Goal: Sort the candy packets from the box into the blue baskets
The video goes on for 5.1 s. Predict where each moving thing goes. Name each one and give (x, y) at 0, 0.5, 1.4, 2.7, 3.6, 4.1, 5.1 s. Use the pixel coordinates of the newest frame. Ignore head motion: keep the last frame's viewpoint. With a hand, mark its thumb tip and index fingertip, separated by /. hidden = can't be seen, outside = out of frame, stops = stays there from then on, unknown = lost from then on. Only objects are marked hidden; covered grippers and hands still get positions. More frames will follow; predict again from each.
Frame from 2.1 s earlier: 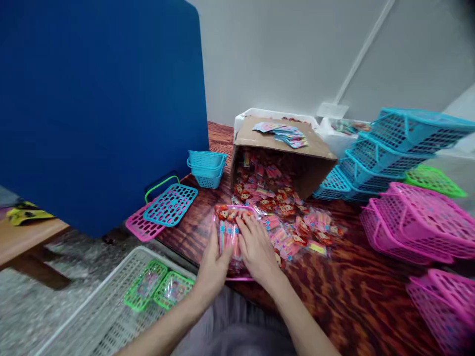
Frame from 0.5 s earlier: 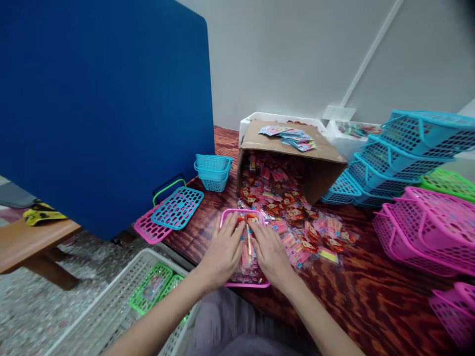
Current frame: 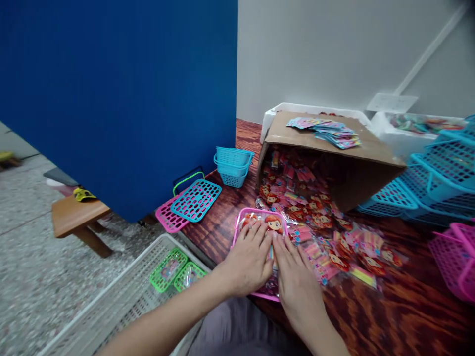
blue perforated lid: (196, 200) (196, 200) (160, 184) (261, 253) (256, 253) (258, 242) (211, 208)
pink perforated lid: (171, 217) (171, 217) (171, 217) (171, 217) (171, 217) (171, 217) (161, 194)
left hand: (274, 259)/(274, 234) (231, 226)/(235, 212) (157, 219)/(149, 203) (241, 218)/(242, 207) (244, 217)/(252, 211) (238, 211)/(239, 213) (142, 207)/(147, 202)
right hand: (280, 263)/(272, 237) (287, 272)/(279, 253) (285, 230)/(276, 217) (283, 224)/(279, 215) (280, 222)/(277, 210) unknown

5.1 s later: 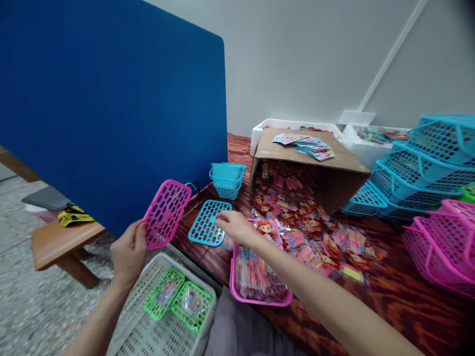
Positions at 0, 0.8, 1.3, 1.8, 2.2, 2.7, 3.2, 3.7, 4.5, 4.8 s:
pink perforated lid: (165, 214) (268, 284) (261, 260) (263, 261) (267, 267) (267, 267) (268, 267) (263, 266) (265, 266) (267, 264)
left hand: (145, 228)/(149, 222) (239, 225)/(241, 221) (237, 222)/(243, 221) (236, 225)/(242, 221) (249, 235)/(253, 238) (257, 242)/(258, 236) (262, 243)/(264, 229) (261, 249)/(264, 241) (275, 327)/(286, 282) (262, 300)/(278, 284)
right hand: (216, 221)/(214, 218) (274, 229)/(271, 219) (276, 223)/(270, 224) (276, 226)/(269, 226) (275, 254)/(267, 246) (306, 295)/(299, 265) (283, 313)/(280, 281) (291, 314)/(281, 290) (291, 306)/(276, 290) (290, 306)/(281, 287)

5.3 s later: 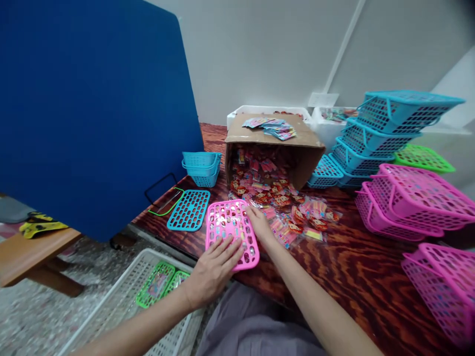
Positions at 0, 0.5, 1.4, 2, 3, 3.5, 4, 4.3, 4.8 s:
pink perforated lid: (232, 233) (230, 233) (228, 231) (231, 240) (232, 234) (230, 237) (229, 233) (229, 235) (222, 232)
left hand: (231, 266)/(245, 250) (223, 264)/(240, 249) (248, 272)/(253, 248) (216, 230)/(215, 220) unknown
right hand: (246, 208)/(243, 211) (248, 205)/(244, 208) (256, 209)/(252, 214) (225, 199)/(232, 204) (253, 226)/(247, 221) (248, 243)/(246, 230) (246, 255)/(246, 238) (245, 255)/(244, 240) (249, 285)/(249, 247)

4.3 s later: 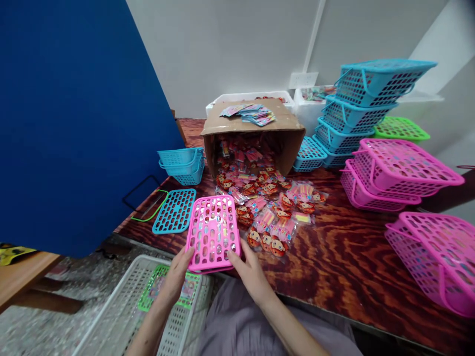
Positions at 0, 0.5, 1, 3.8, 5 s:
pink plastic basket: (214, 238) (200, 239) (313, 267) hidden hidden
pink perforated lid: (214, 232) (200, 232) (319, 261) hidden hidden
blue plastic basket: (181, 157) (181, 157) (181, 157) (180, 211) (219, 238)
blue plastic basket: (182, 168) (182, 168) (182, 168) (186, 222) (224, 249)
right hand: (230, 251)/(229, 235) (232, 283)/(233, 242) (366, 294)/(346, 270) (252, 231)/(250, 234) (236, 213)/(236, 209)

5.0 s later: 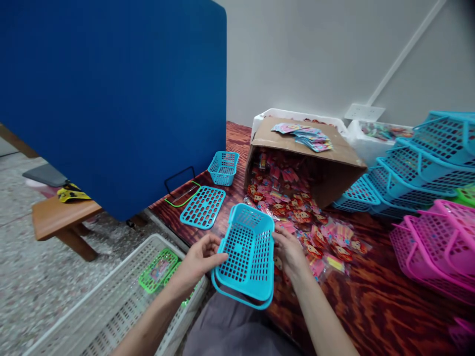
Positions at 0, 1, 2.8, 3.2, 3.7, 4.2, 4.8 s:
blue plastic basket: (246, 251) (256, 262) (190, 197) (192, 187) stops
blue plastic basket: (245, 263) (262, 272) (250, 258) (225, 217) (229, 210) stops
bunch of pink candy packets: (310, 262) (310, 262) (310, 262) (310, 262) (310, 270) (312, 274) (315, 278)
left hand: (229, 253)/(223, 249) (259, 277)/(250, 285) (181, 193)/(178, 191) (182, 182)/(178, 180) (206, 211)/(209, 200) (291, 234)/(285, 229) (285, 243)/(283, 235)
right hand: (270, 233)/(268, 228) (253, 269)/(254, 286) (247, 250)/(245, 257) (219, 217)/(216, 220) (291, 262)/(292, 250) (322, 279)/(342, 278) (335, 280)/(347, 273)

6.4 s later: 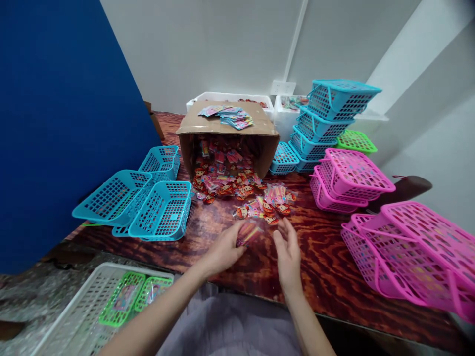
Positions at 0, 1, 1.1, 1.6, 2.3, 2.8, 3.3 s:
bunch of pink candy packets: (256, 240) (244, 246) (244, 249) (240, 255) (242, 252) (245, 250) (247, 247)
left hand: (250, 251)/(254, 225) (230, 256)/(240, 235) (230, 258)/(241, 242) (225, 264)/(233, 254) (226, 260)/(232, 246) (228, 255)/(234, 229) (233, 253)/(234, 228)
right hand: (275, 232)/(279, 219) (248, 242)/(246, 234) (246, 249)/(244, 238) (243, 257)/(241, 238) (253, 239)/(246, 229) stops

